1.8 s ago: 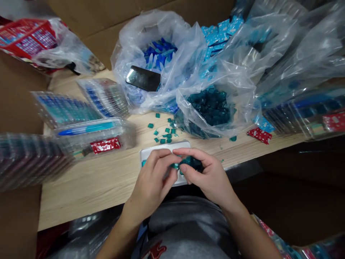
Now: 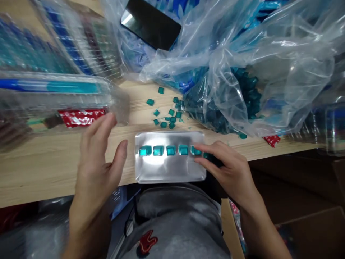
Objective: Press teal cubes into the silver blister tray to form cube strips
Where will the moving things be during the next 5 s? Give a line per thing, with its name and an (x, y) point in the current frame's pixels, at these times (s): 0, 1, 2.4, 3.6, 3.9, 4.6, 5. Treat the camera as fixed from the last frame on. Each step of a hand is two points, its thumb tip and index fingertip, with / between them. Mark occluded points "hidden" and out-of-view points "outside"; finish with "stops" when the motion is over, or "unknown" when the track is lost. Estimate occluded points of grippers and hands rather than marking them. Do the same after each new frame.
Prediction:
clear plastic blister tray: (170, 158) (170, 158) (173, 156) (175, 169) (153, 196) (96, 163) (96, 163)
handful of teal cubes: (213, 159) (238, 190) (234, 187) (232, 195) (203, 213) (168, 190) (177, 188)
teal cube: (196, 150) (197, 149) (197, 149) (202, 149) (179, 169) (116, 151) (116, 151)
left hand: (127, 143)/(118, 114) (167, 186)/(168, 184) (159, 178)/(166, 175) (156, 196)/(158, 198) (149, 217)/(153, 213) (109, 189)/(117, 176) (153, 174)/(158, 168)
right hand: (195, 158)/(190, 146) (231, 171)/(221, 167) (214, 175)/(212, 177) (214, 186)/(217, 167) (181, 205)/(170, 205) (161, 167)/(160, 156) (157, 173)/(160, 168)

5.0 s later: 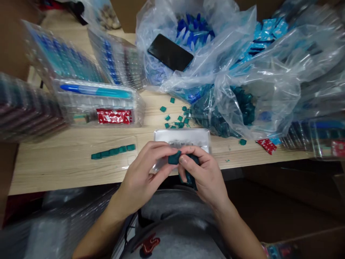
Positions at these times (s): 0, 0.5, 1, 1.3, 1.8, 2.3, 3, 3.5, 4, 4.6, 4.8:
handful of teal cubes: (191, 168) (199, 168) (195, 171) (193, 170) (197, 168) (213, 157) (209, 161) (197, 156) (197, 159) (218, 157) (218, 157)
teal cube: (174, 158) (172, 152) (171, 160) (176, 164) (175, 162) (156, 145) (163, 144) stops
teal cube: hidden hidden hidden hidden hidden hidden hidden hidden (180, 152) (175, 139) (173, 144)
left hand: (170, 160)/(176, 153) (173, 158)/(181, 140) (166, 160)/(176, 150) (174, 167)/(180, 157) (170, 164)/(172, 154) (155, 149)/(159, 141) (156, 148)/(167, 138) (191, 163)/(198, 155) (176, 150)/(183, 148) (173, 143)/(175, 139) (171, 152)/(174, 147)
right hand: (177, 154)/(177, 155) (178, 163)/(171, 158) (178, 163)/(173, 162) (181, 160)/(170, 159) (179, 163)/(175, 163) (196, 151)/(192, 141) (206, 138)/(199, 142) (200, 139)/(187, 135) (184, 157)/(180, 148) (203, 149)/(202, 137) (205, 149)/(205, 138)

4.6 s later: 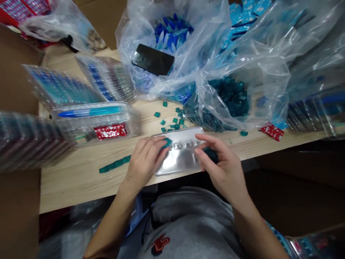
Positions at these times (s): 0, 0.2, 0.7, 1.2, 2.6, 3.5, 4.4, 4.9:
handful of teal cubes: (210, 155) (211, 154) (196, 160) (197, 163) (217, 152) (213, 167) (257, 149) (226, 180)
teal cube: hidden hidden hidden (184, 148) (186, 161) (183, 150) (180, 199) (178, 193)
left hand: (166, 147)/(167, 143) (166, 156)/(167, 151) (174, 158)/(180, 153) (183, 152)/(189, 142) (185, 167)/(183, 163) (180, 157)/(189, 154) (178, 205)/(180, 211) (169, 196)/(181, 198)
right hand: (194, 149)/(192, 137) (197, 148)/(195, 137) (196, 129)/(182, 136) (193, 138)/(177, 132) (214, 135)/(201, 133) (199, 156)/(186, 154) (232, 137)/(221, 137) (199, 173)/(183, 184)

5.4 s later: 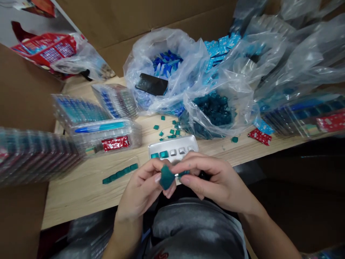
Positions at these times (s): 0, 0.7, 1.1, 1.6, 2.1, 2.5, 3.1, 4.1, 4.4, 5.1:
handful of teal cubes: (204, 175) (194, 172) (191, 161) (199, 162) (189, 173) (196, 176) (209, 158) (197, 152) (181, 162) (176, 150)
teal cube: (167, 178) (171, 175) (170, 173) (146, 184) (166, 178) (172, 179) (172, 150) (177, 143) stops
left hand: (166, 174)/(167, 181) (167, 182)/(170, 181) (172, 178)/(170, 180) (143, 182)/(146, 184) (163, 181)/(159, 169) (170, 184)/(174, 170) (167, 148)/(172, 147) (192, 172)/(199, 167) unknown
right hand: (177, 177)/(165, 175) (181, 166)/(179, 175) (182, 154)/(177, 162) (184, 161)/(178, 161) (175, 172)/(164, 165) (181, 175)/(173, 177) (196, 155)/(191, 155) (200, 144)/(197, 141) (184, 161)/(177, 157) (173, 153)/(169, 153)

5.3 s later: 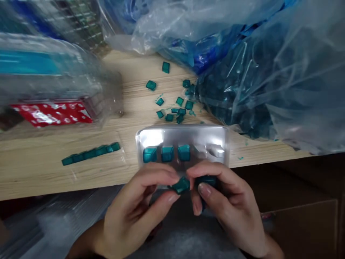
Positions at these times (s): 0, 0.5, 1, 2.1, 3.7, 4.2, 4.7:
handful of teal cubes: (207, 184) (224, 215) (232, 223) (226, 163) (259, 234) (247, 227) (247, 156)
teal cube: (181, 186) (197, 204) (200, 209) (200, 154) stops
teal cube: hidden hidden hidden hidden (237, 231) (218, 223) (218, 155)
left hand: (173, 194)/(179, 182) (184, 213)/(188, 212) (175, 205)/(192, 214) (154, 176)/(166, 185) unknown
right hand: (195, 183)/(185, 174) (196, 209)/(194, 206) (205, 223)/(207, 205) (215, 169)/(198, 149) (258, 242)/(225, 216) (224, 228)/(214, 206) (226, 163)/(206, 151)

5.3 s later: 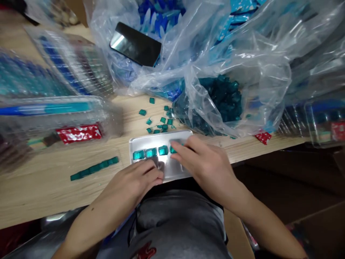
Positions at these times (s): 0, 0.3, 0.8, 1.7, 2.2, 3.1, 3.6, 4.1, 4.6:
clear plastic blister tray: (163, 156) (163, 156) (163, 156) (164, 158) (162, 157) (164, 160) (164, 158) (165, 157) (164, 165)
handful of teal cubes: hidden hidden hidden (220, 174) (206, 174) (206, 192) (201, 183) (203, 183) (207, 203)
teal cube: (139, 155) (139, 155) (139, 155) (135, 153) (136, 154) (133, 157) (135, 156) (137, 155) (131, 167)
teal cube: (151, 153) (151, 153) (151, 153) (148, 151) (148, 152) (145, 155) (148, 154) (149, 153) (145, 164)
teal cube: (163, 150) (163, 150) (163, 150) (161, 149) (161, 149) (157, 152) (160, 150) (162, 150) (160, 161)
teal cube: (174, 149) (174, 149) (174, 149) (173, 148) (173, 148) (171, 148) (173, 147) (175, 148) (173, 157)
teal cube: hidden hidden hidden (186, 145) (185, 146) (185, 143) (186, 144) (187, 145) (187, 155)
left hand: (164, 176)/(161, 181) (163, 176)/(161, 182) (163, 180)/(161, 183) (154, 184)/(158, 185) (157, 183)/(157, 185) (147, 183)/(151, 193) (156, 182)/(155, 188) (155, 180)/(153, 188) (160, 197)/(160, 199)
right hand: (178, 153)/(175, 147) (176, 152)/(174, 151) (179, 148)/(179, 149) (198, 173)/(198, 146) (186, 180)/(193, 144) (194, 177)/(181, 176) (181, 182)/(182, 176) (184, 177)/(191, 174) (201, 181)/(189, 170)

